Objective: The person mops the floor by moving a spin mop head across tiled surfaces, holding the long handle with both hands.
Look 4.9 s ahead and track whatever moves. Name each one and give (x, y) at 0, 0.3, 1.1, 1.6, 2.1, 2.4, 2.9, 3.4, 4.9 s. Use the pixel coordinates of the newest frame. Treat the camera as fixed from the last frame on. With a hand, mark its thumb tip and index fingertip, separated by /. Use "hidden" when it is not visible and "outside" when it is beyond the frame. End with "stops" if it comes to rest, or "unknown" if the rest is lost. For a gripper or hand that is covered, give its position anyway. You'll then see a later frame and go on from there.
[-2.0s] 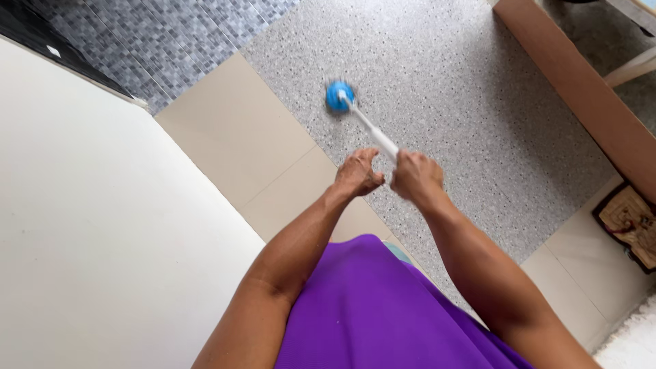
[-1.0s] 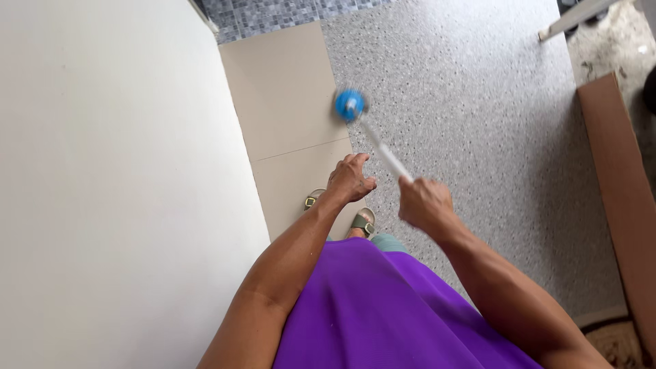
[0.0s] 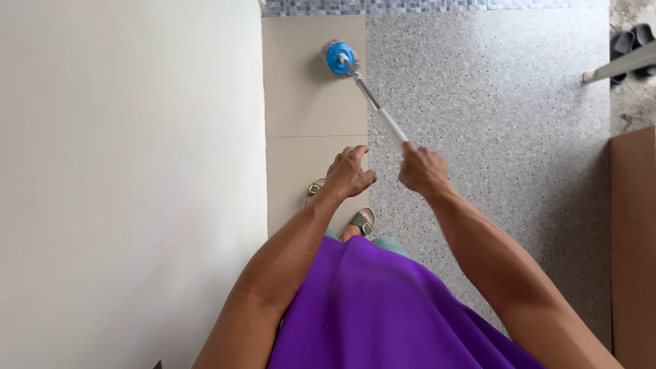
spin mop with blue head and white handle: (366, 92) (359, 105) (335, 30) (306, 18) (277, 39) (271, 39) (288, 111) (287, 179) (395, 299)
left hand: (372, 174)/(363, 146) (368, 168)/(360, 142) (327, 109)/(320, 87) (315, 115)/(305, 94) (303, 125)/(292, 105) (292, 145)/(278, 125) (328, 188)/(310, 166) (324, 221)/(307, 201) (409, 335)/(394, 302)
right hand: (406, 162)/(406, 148) (407, 171)/(406, 157) (358, 104)/(362, 92) (341, 88)/(342, 75) (311, 89)/(315, 86) (305, 91)/(304, 84) (339, 160)/(334, 151) (336, 224)/(337, 215) (444, 354)/(436, 335)

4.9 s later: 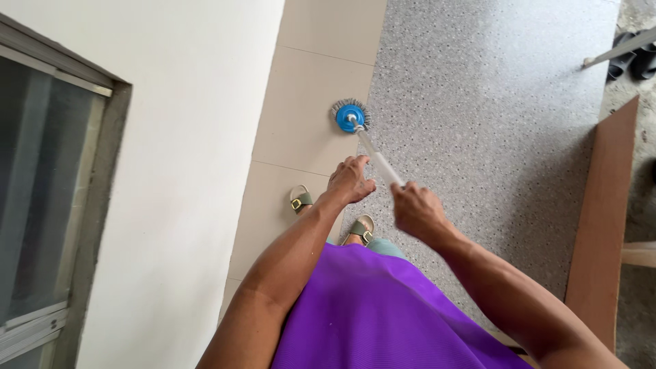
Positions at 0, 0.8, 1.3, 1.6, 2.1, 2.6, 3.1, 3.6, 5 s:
spin mop with blue head and white handle: (368, 145) (362, 110) (358, 111) (354, 82) (325, 89) (301, 98) (283, 111) (325, 156) (325, 218)
left hand: (373, 185)/(365, 158) (356, 175)/(347, 150) (352, 173)/(343, 148) (350, 173)/(340, 147) (342, 171)/(330, 147) (322, 164)/(311, 142) (310, 160)/(296, 139) (358, 194)/(338, 174) (359, 265)/(341, 242)
right hand: (403, 203)/(399, 191) (393, 172)/(391, 159) (396, 174)/(393, 162) (382, 148)/(380, 136) (372, 149)/(363, 138) (351, 159)/(343, 146) (343, 172)/(332, 162) (401, 185)/(382, 177) (413, 266)/(394, 251)

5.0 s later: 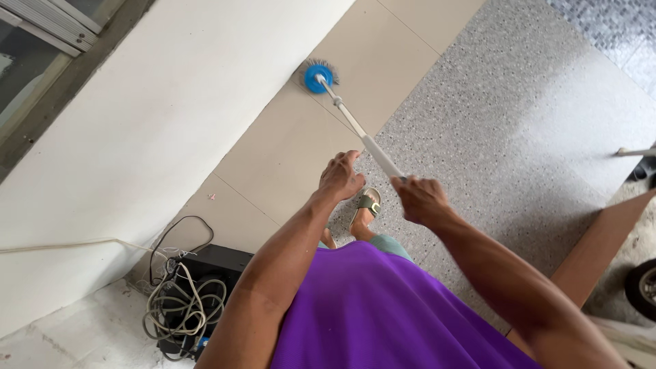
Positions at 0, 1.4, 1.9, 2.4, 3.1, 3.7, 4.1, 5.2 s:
spin mop with blue head and white handle: (353, 121) (396, 159) (369, 152) (343, 184) (309, 228) (278, 256) (289, 288) (339, 289)
left hand: (362, 177)/(355, 153) (402, 231)/(390, 206) (391, 240)/(374, 217) (382, 242)/(362, 219) (354, 266)/(333, 243) (331, 288)/(312, 267) (322, 300)/(301, 280) (349, 295)/(332, 267)
right hand: (409, 201)/(398, 182) (431, 228)/(426, 212) (421, 211)/(412, 195) (409, 228)/(396, 212) (384, 260)/(370, 247) (368, 288)/(350, 274) (382, 303)/(355, 288) (408, 335)/(401, 314)

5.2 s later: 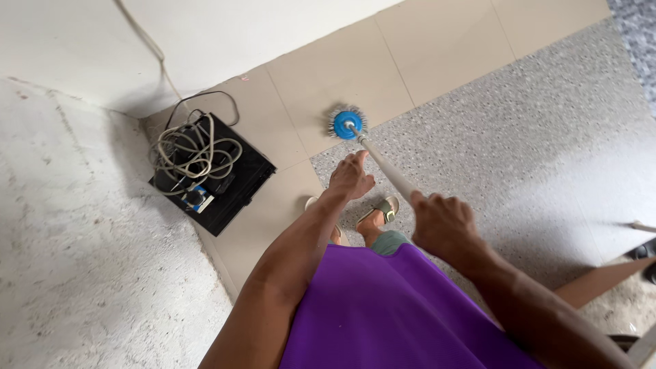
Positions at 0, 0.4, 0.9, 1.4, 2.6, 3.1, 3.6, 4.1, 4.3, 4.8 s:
spin mop with blue head and white handle: (374, 154) (377, 112) (434, 169) (476, 193) (514, 160) (511, 162) (524, 163) (541, 139) (550, 108) (552, 104)
left hand: (369, 181)/(363, 153) (378, 185)/(373, 158) (425, 208)/(418, 182) (450, 227)/(444, 198) (467, 196)/(472, 171) (467, 211)/(479, 188) (491, 209)/(503, 187) (500, 180)/(506, 159) (502, 161)/(509, 142) (503, 135)/(515, 125)
right hand: (421, 217)/(420, 200) (411, 189)/(412, 175) (456, 232)/(457, 216) (502, 267)/(499, 257) (505, 236)/(505, 227) (478, 233)/(483, 222) (507, 226)/(506, 223) (524, 203)/(524, 196) (517, 172)/(518, 165) (525, 160)/(524, 157)

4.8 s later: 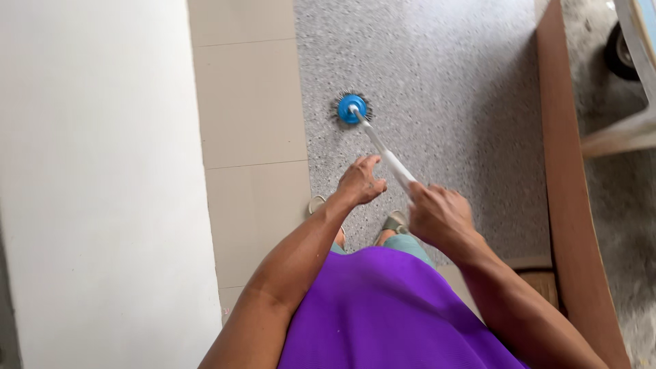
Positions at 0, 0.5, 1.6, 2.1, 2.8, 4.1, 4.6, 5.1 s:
spin mop with blue head and white handle: (375, 140) (407, 131) (456, 158) (437, 116) (413, 51) outside outside outside
left hand: (383, 183)/(376, 156) (397, 198)/(391, 170) (442, 219)/(435, 188) (425, 182)/(422, 153) (396, 127)/(394, 99) (387, 55)/(375, 31) (359, 14)/outside outside
right hand: (422, 205)/(416, 191) (445, 220)/(441, 200) (469, 232)/(466, 219) (450, 187)/(445, 177) (417, 130)/(416, 123) (415, 51)/(404, 43) (388, 9)/(380, 2) outside

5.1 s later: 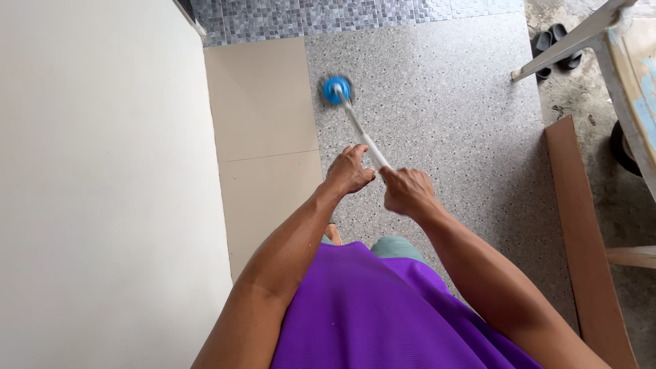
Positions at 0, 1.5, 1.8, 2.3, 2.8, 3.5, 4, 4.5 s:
spin mop with blue head and white handle: (357, 124) (384, 62) (380, 75) (380, 84) (391, 79) (400, 64) (453, 28) (459, 10)
left hand: (372, 174)/(364, 148) (385, 119)/(376, 96) (380, 114)/(378, 89) (371, 108)/(372, 86) (365, 110)/(369, 88) (382, 112)/(389, 90) (413, 79)/(419, 58) (427, 61)/(432, 42)
right hand: (400, 190)/(389, 176) (419, 135)/(413, 126) (405, 142)/(399, 132) (395, 151)/(391, 140) (395, 149)/(393, 142) (397, 127)/(400, 120) (440, 94)/(440, 89) (441, 79)/(441, 76)

